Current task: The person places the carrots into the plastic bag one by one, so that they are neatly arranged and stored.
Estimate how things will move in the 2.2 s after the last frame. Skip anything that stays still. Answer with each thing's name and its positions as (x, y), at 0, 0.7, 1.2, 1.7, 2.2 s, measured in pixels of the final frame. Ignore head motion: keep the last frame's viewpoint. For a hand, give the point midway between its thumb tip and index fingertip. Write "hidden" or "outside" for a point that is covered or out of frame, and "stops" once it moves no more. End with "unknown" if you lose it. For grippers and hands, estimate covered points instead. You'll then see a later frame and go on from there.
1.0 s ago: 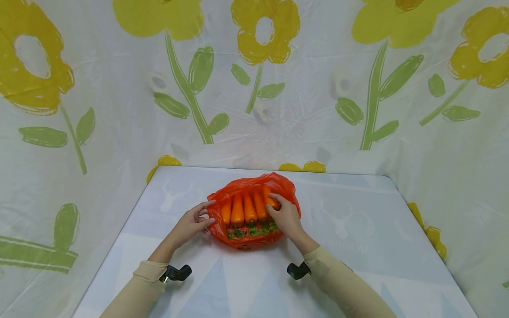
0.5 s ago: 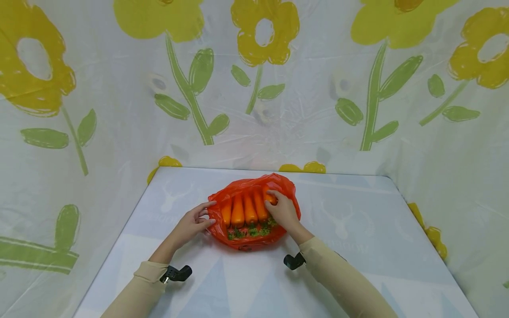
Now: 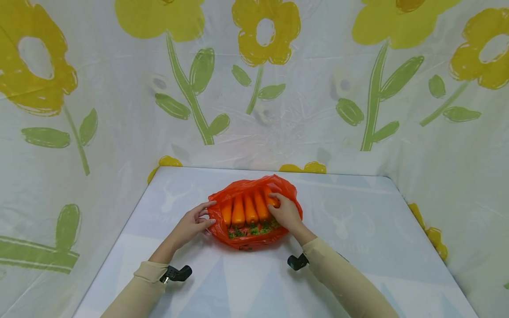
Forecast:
right hand: (267, 200) (270, 208) (270, 209) (273, 210) (276, 211)

